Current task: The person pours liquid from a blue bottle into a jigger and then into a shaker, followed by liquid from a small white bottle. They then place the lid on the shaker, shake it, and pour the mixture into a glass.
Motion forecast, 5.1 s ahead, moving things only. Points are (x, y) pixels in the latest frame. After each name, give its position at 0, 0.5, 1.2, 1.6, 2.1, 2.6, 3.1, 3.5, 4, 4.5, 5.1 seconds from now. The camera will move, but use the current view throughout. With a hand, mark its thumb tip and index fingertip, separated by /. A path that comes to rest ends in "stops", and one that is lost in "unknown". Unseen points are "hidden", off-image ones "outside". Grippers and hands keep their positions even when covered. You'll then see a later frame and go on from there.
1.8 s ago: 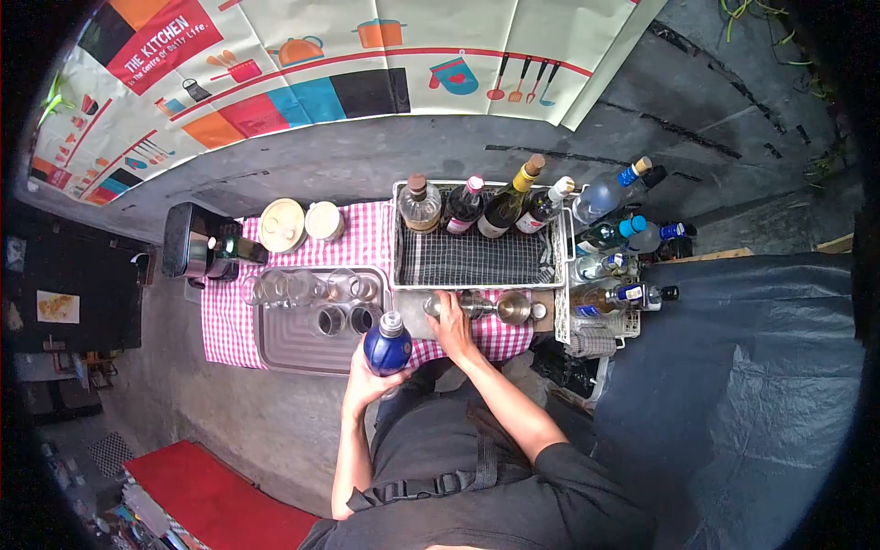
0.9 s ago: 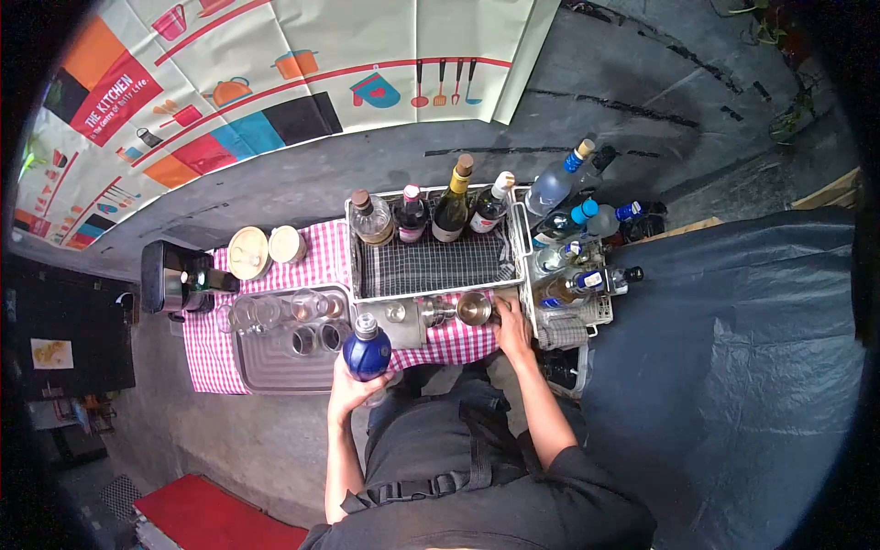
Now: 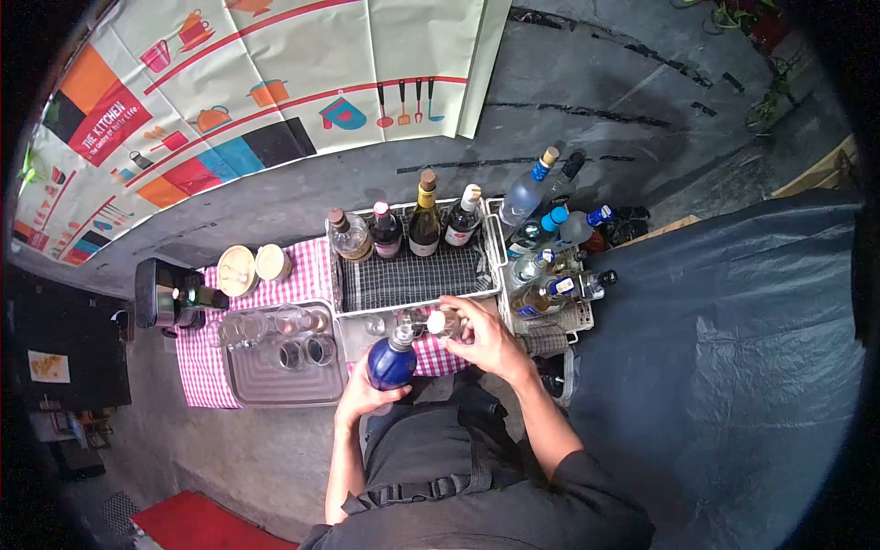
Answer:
blue bottle: (392, 363) (397, 375) (395, 378) (385, 381) (379, 382) (376, 386) (353, 370) (321, 337) (243, 253) (270, 249) (281, 255)
white and clear bottle cap: (443, 323) (417, 349) (398, 353) (391, 356) (388, 358) (390, 354) (352, 326) (314, 284) (229, 222) (263, 229) (278, 240)
left hand: (409, 392)/(393, 348) (406, 408)/(398, 360) (408, 410)/(392, 362) (399, 410)/(381, 362) (393, 409)/(371, 364) (388, 415)/(369, 371) (377, 403)/(349, 350) (344, 379)/(334, 311) (262, 280)/(225, 235) (279, 267)/(255, 230) (289, 271)/(276, 238)
right hand: (445, 345)/(445, 305) (431, 361)/(403, 334) (379, 344)/(377, 325) (397, 366)/(376, 336) (385, 370)/(385, 321) (390, 367)/(388, 334) (357, 350)/(354, 313) (302, 348)/(293, 301) (219, 262)/(228, 225) (261, 248)/(263, 227) (278, 255)/(281, 237)

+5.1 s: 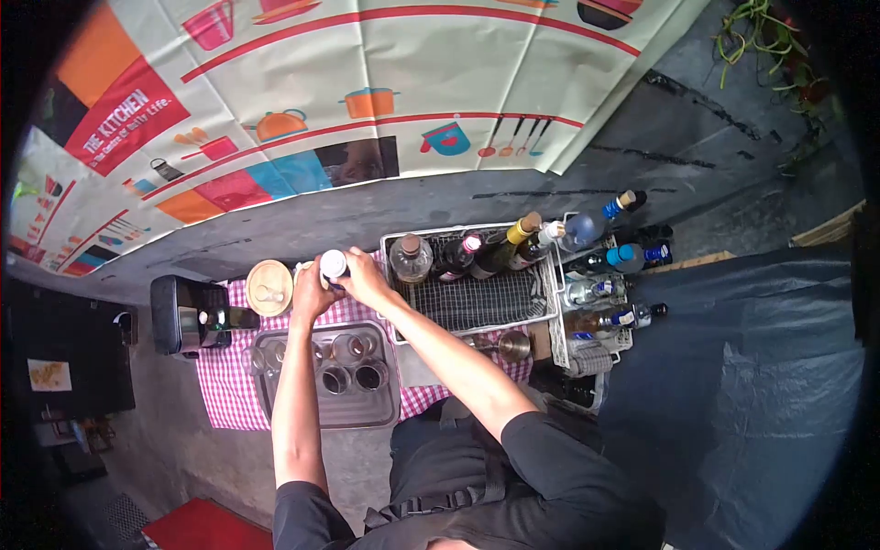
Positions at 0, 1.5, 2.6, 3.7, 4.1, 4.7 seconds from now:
steel shaker cup: (514, 346) (517, 346) (509, 345) (504, 410) (484, 442) (492, 507)
steel shaker lid: hidden (475, 347) (540, 355) (509, 398) (495, 425) (502, 483)
left hand: (344, 296)/(327, 259) (477, 362)/(465, 347) (521, 374)/(485, 344) (517, 423)/(501, 383) (497, 454)/(484, 413) (507, 508)/(492, 484)
right hand: (333, 280)/(336, 260) (529, 358)/(539, 334) (532, 371)/(552, 340) (510, 431)/(518, 388) (490, 465)/(500, 426) (498, 526)/(502, 498)

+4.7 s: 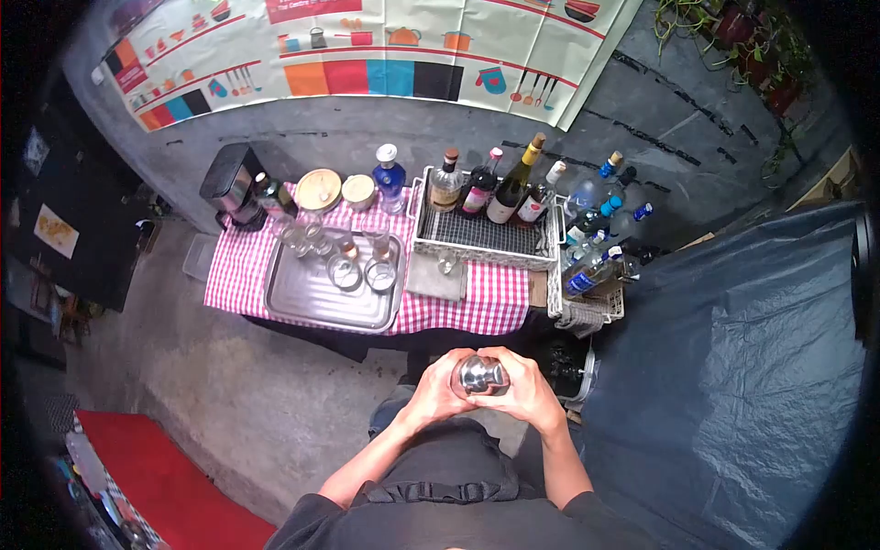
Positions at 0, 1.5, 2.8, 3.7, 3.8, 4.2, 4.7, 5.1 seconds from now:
steel shaker cup: (470, 379) (224, 430) (246, 413) (183, 375) (163, 373) (157, 365) (160, 376) (180, 378)
steel shaker lid: (483, 375) (231, 404) (258, 393) (195, 355) (176, 373) (172, 359) (173, 372) (188, 358)
left hand: (485, 396)/(475, 355) (248, 450)/(240, 410) (279, 427)/(259, 388) (205, 395)/(197, 358) (191, 388)/(183, 352) (178, 387)/(174, 352) (181, 396)/(175, 357) (204, 400)/(200, 363)
right hand: (474, 398)/(484, 354) (214, 429)/(220, 391) (240, 414)/(242, 376) (177, 364)/(186, 337) (158, 390)/(154, 354) (156, 371)/(161, 343) (159, 385)/(163, 352) (169, 372)/(178, 343)

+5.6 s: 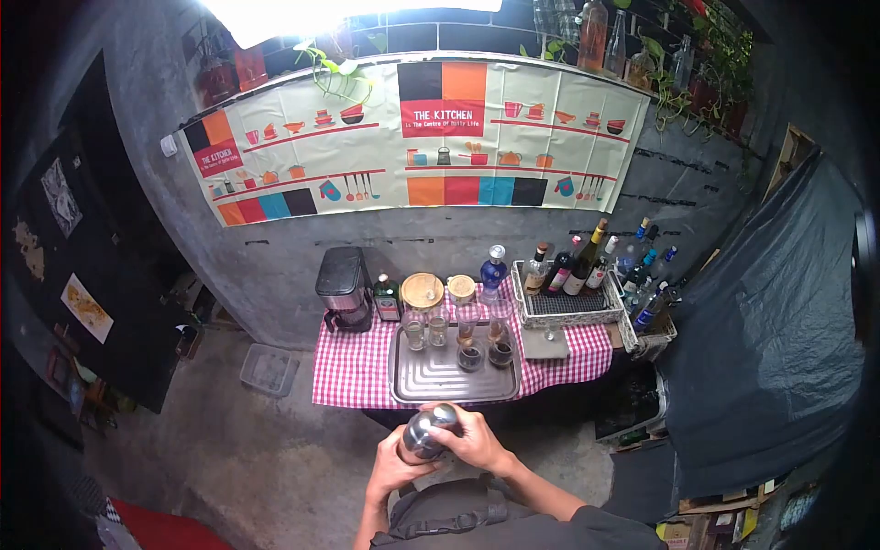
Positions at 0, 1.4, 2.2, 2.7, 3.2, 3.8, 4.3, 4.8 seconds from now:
steel shaker lid: (435, 422) (424, 434) (434, 426) (438, 429) (436, 442) (422, 448) (430, 432) (432, 432)
left hand: (441, 464)/(426, 429) (422, 470)/(412, 435) (438, 471)/(433, 436) (436, 469)/(427, 435) (433, 469)/(425, 426) (439, 473)/(432, 432) stops
right hand: (429, 436)/(426, 410) (419, 448)/(418, 415) (426, 440)/(429, 409) (434, 442)/(435, 415) (435, 460)/(434, 422) (421, 462)/(415, 426) (424, 445)/(424, 415) (429, 447)/(427, 417)

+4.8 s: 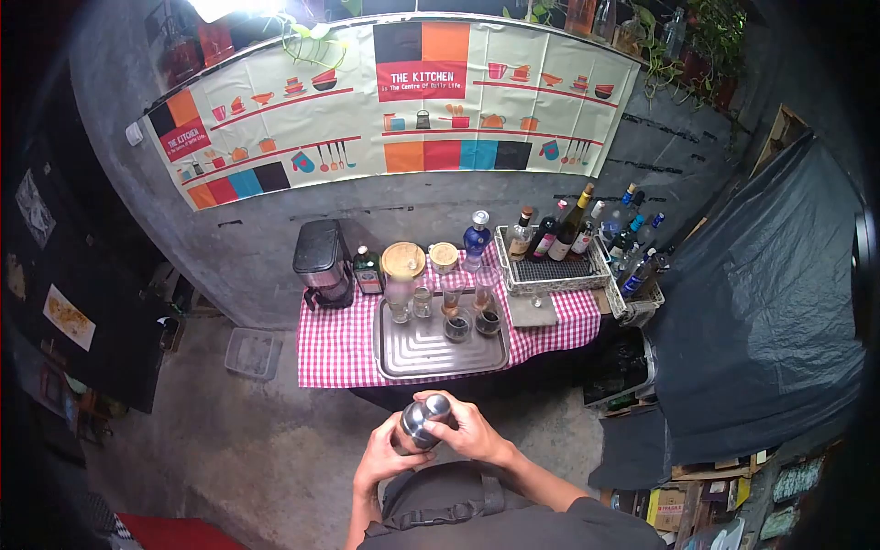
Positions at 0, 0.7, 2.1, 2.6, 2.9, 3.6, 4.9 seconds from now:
steel shaker cup: (411, 436) (422, 432) (505, 402) (514, 404) (500, 400) (409, 391) (445, 430)
steel shaker lid: (428, 414) (431, 414) (524, 403) (521, 393) (513, 400) (429, 400) (466, 418)
left hand: (432, 459)/(422, 418) (446, 450)/(438, 409) (522, 421)/(509, 383) (530, 422)/(518, 385) (516, 419)/(506, 379) (424, 419)/(426, 377) (458, 455)/(462, 415)
right hand: (426, 432)/(421, 398) (429, 429)/(423, 393) (529, 416)/(523, 381) (528, 403)/(519, 371) (517, 409)/(510, 374) (420, 410)/(424, 370) (461, 425)/(470, 395)

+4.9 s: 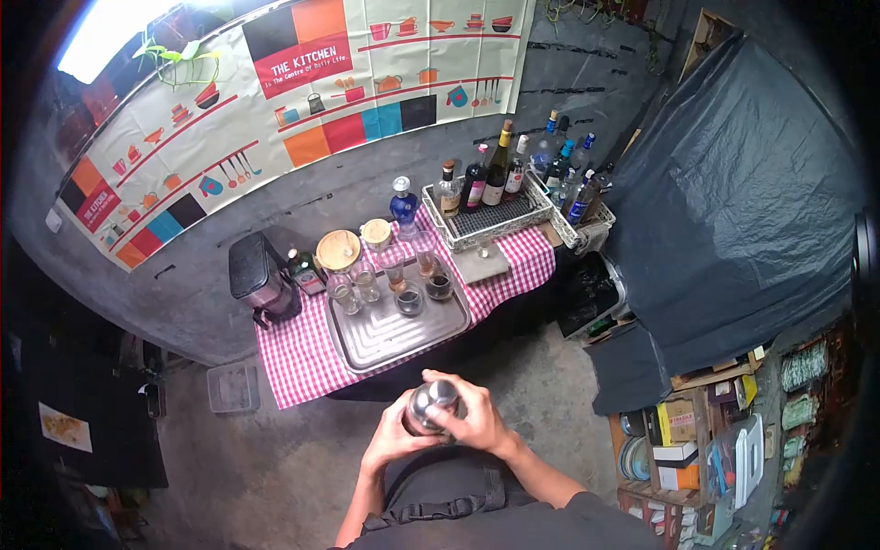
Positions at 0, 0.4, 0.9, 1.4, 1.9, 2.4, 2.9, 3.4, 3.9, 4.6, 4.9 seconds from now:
steel shaker cup: (421, 418) (428, 420) (359, 402) (321, 401) (357, 401) (375, 393) (370, 390) (366, 392) (373, 391) (370, 400) (365, 395)
steel shaker lid: (437, 399) (444, 399) (386, 395) (333, 410) (374, 385) (403, 385) (393, 394) (381, 390) (394, 374) (382, 388) (383, 398)
left hand: (444, 438)/(434, 396) (451, 440)/(439, 396) (383, 427)/(377, 380) (340, 429)/(349, 384) (376, 430)/(381, 374) (397, 420)/(391, 371) (394, 420)/(388, 365) (388, 420)/(394, 373) stops
right hand: (433, 410)/(433, 376) (440, 414)/(439, 379) (376, 411)/(381, 374) (320, 419)/(321, 382) (359, 394)/(373, 362) (393, 397)/(399, 364) (381, 409)/(382, 370) (368, 403)/(371, 366) (381, 386)/(390, 356) (374, 401)/(378, 365) (373, 411)/(374, 373)

